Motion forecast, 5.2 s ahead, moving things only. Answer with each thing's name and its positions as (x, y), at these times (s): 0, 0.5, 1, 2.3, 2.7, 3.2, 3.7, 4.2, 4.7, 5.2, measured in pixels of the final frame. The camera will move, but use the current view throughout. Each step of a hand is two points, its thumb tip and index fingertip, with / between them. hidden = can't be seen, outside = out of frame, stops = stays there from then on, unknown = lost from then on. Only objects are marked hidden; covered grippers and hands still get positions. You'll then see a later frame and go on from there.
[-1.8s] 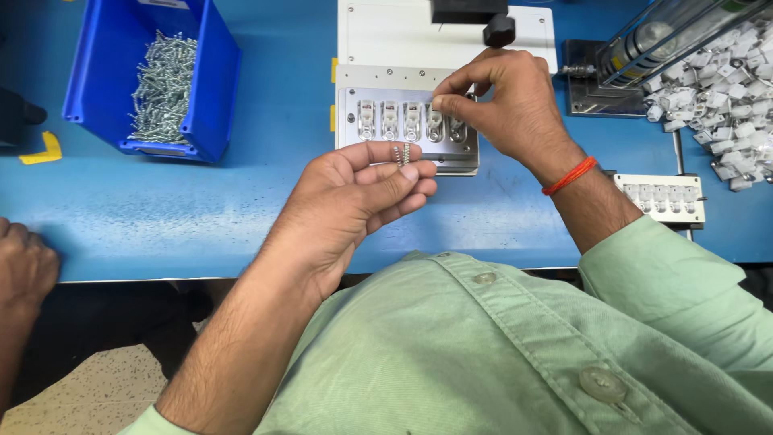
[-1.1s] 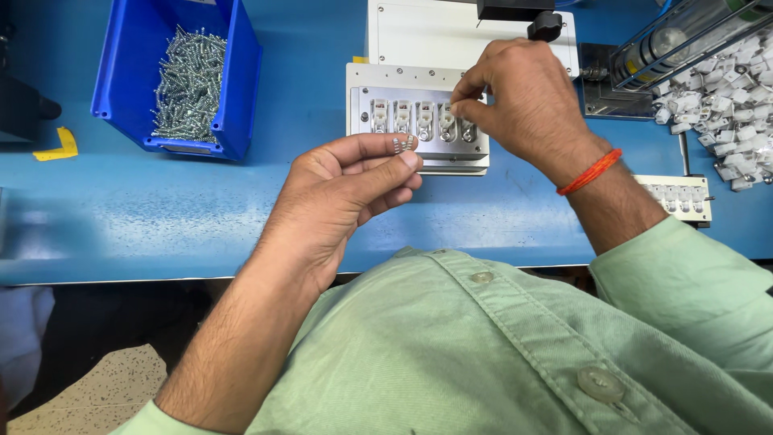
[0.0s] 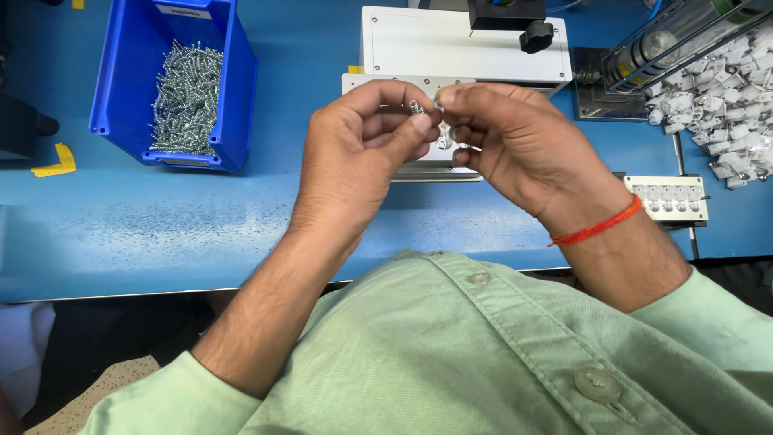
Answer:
metal five-slot jig loaded with white parts: (420, 130) (420, 130) (420, 130) (420, 130) (420, 130) (420, 130) (420, 130) (420, 130) (420, 130) (315, 60)
small bunch of metal spring pins: (415, 108) (390, 137) (388, 130) (377, 133) hidden hidden hidden hidden hidden hidden
left hand: (426, 117)/(428, 108) (394, 146)/(406, 139) (375, 127)/(389, 117) (374, 135)/(388, 143) (322, 152)/(336, 150) (293, 182)/(307, 180) (288, 205)/(298, 202) (283, 217)/(291, 213) (279, 228)/(288, 222) (225, 302)/(231, 295)
right hand: (458, 97)/(447, 104) (439, 108)/(443, 103) (405, 158)/(404, 128) (385, 141)/(380, 126) (374, 106)/(375, 96) (374, 106)/(376, 94) (376, 106)/(377, 96) (373, 98)/(375, 87) (389, 142)/(384, 83) (320, 118)/(302, 30)

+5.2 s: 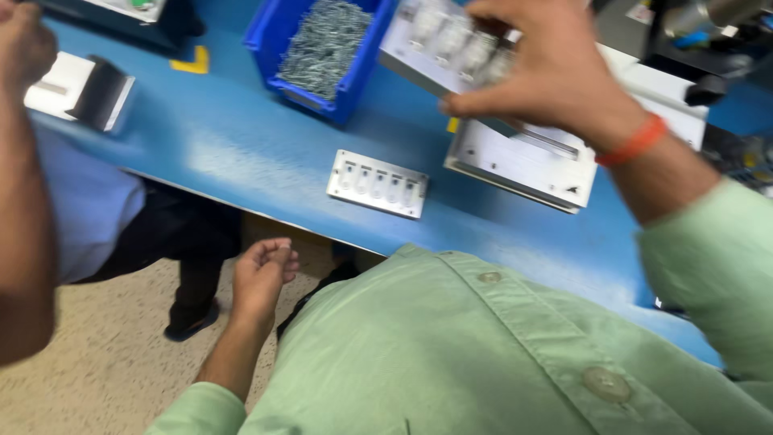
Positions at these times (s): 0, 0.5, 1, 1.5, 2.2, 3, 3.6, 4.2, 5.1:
metal five-slot jig loaded with white parts: (471, 58) (320, 31) (166, 101) (166, 101) (166, 101) (166, 101) (166, 101) (166, 101) hidden
metal five-slot jig loaded with white parts: hidden hidden hidden hidden (765, 288) (597, 153) (613, 138) stops
empty metal five-slot jig: (378, 184) (378, 184) (380, 185) (643, 213) (764, 220) stops
left hand: (286, 248)/(291, 244) (243, 331)/(249, 328) (254, 315)/(260, 310) (293, 290)/(296, 289) (304, 289)/(307, 290) (305, 305)/(306, 307) (319, 301)/(319, 300) (485, 232)/(524, 155) (331, 61)/(336, 39)
right hand: (463, 111)/(479, 27) (322, 70)/(336, 23) (392, 218)/(378, 182) (655, 247)/(641, 214) (744, 332)/(759, 266) (531, 198)/(553, 116) (699, 51)/(697, 51) (705, 54)/(704, 57) (509, 279)/(546, 219)

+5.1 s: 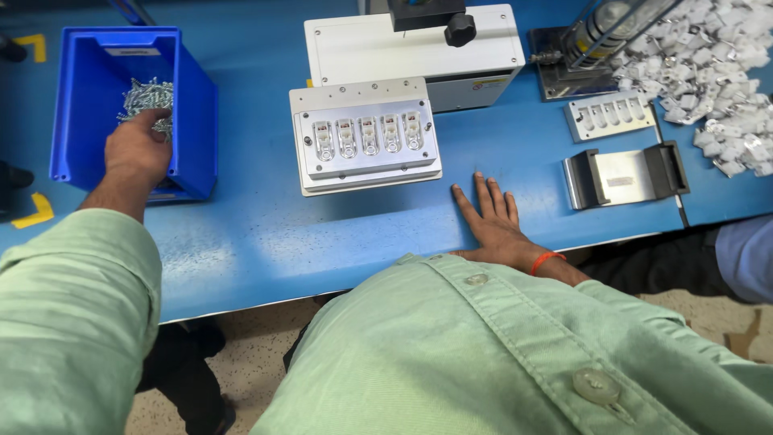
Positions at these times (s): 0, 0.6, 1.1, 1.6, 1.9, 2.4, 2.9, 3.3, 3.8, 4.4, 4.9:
left hand: (174, 141)/(169, 116) (168, 125)/(165, 127) (139, 115)/(151, 111) (154, 119)/(162, 110) (145, 118)/(140, 114) (180, 152)/(156, 156) (164, 144)/(159, 142) (149, 126)/(144, 135) (173, 139)/(165, 151) (179, 172)/(172, 165) (141, 132)/(147, 143)

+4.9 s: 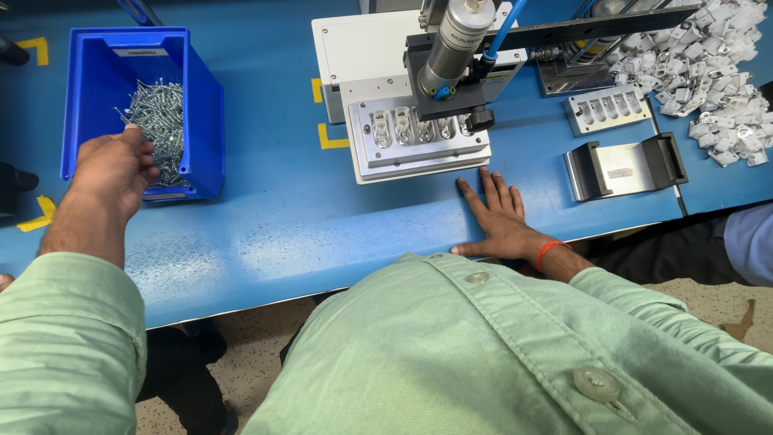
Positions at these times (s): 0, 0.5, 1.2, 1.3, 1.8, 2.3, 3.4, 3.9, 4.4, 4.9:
small bunch of metal spring pins: hidden hidden (426, 199) (414, 186) (398, 192) (436, 174) (444, 165) (468, 169) (355, 174) (342, 176)
left hand: (136, 127)/(142, 138) (189, 141)/(190, 153) (434, 173)/(452, 171) (426, 193)/(443, 177) (414, 199)/(426, 179) (452, 179)/(441, 152) (451, 184)/(444, 162) (468, 180)/(470, 172) (366, 183)/(364, 161) (349, 186)/(331, 154)
right hand: (456, 253)/(463, 183) (459, 220)/(455, 203) (506, 97)/(505, 83) (490, 95)/(489, 82) (442, 115)/(450, 97) (447, 169)/(444, 151) (472, 119)/(473, 89) (494, 171)/(487, 155) (389, 113)/(390, 106) (375, 133)/(375, 111)

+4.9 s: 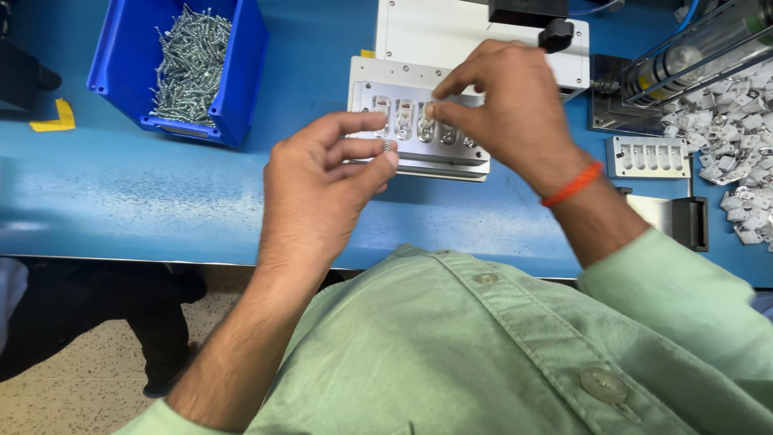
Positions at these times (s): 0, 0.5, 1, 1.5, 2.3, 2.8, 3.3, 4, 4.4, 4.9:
metal five-slot jig loaded with white parts: (425, 122) (425, 122) (425, 122) (425, 122) (425, 122) (276, 43) (234, 26) outside hidden hidden
empty metal five-slot jig: hidden hidden (326, 180) (326, 180) (326, 180) (326, 180) (326, 180) (337, 180) (537, 160) (567, 139)
small bunch of metal spring pins: (390, 145) (420, 126) (349, 102) (401, 127) hidden hidden hidden hidden hidden hidden
left hand: (396, 156)/(385, 122) (421, 126)/(423, 96) (351, 110)/(341, 86) (395, 133)/(394, 90) (299, 160)/(303, 151) (206, 256)/(214, 250) (208, 334)/(217, 332) (228, 326)/(234, 325) (244, 298)/(248, 304) (169, 80)/(169, 83)
right hand: (426, 114)/(431, 93) (432, 126)/(435, 118) (430, 113)/(432, 105) (408, 135)/(410, 118) (401, 141)/(416, 70) (318, 102)/(314, 19) (234, 65)/outside (354, 215)/(332, 177) (538, 193)/(527, 160) (493, 218)/(512, 175)

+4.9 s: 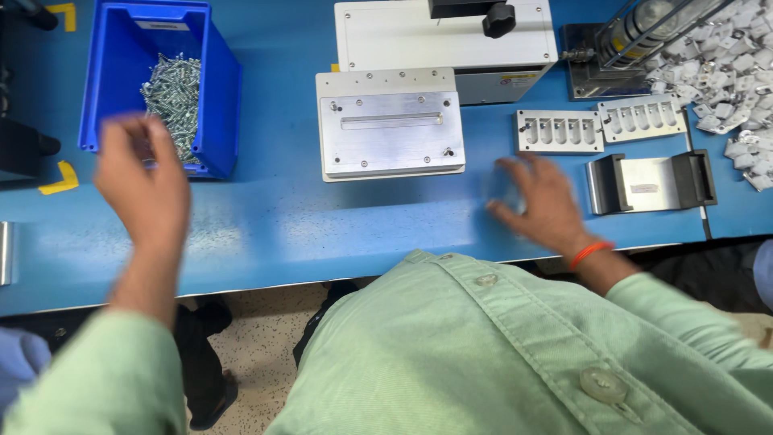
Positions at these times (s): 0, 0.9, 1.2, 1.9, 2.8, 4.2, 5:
metal five-slot jig loaded with white parts: hidden hidden hidden hidden (650, 165) (375, 137) (375, 137)
small bunch of metal spring pins: hidden (153, 92) (167, 91) (150, 77) (275, 254) (294, 262) (302, 256)
left hand: (155, 133)/(156, 135) (136, 77)/(154, 76) (147, 81)/(163, 77) (136, 70)/(140, 49) (262, 241)/(278, 242) (286, 250)/(302, 250) (294, 243)/(313, 243)
right hand: (493, 211)/(505, 164) (460, 244)/(478, 183) (459, 245)/(477, 184) (458, 245)/(474, 183) (624, 196)/(640, 123) (422, 196)/(411, 102) unknown

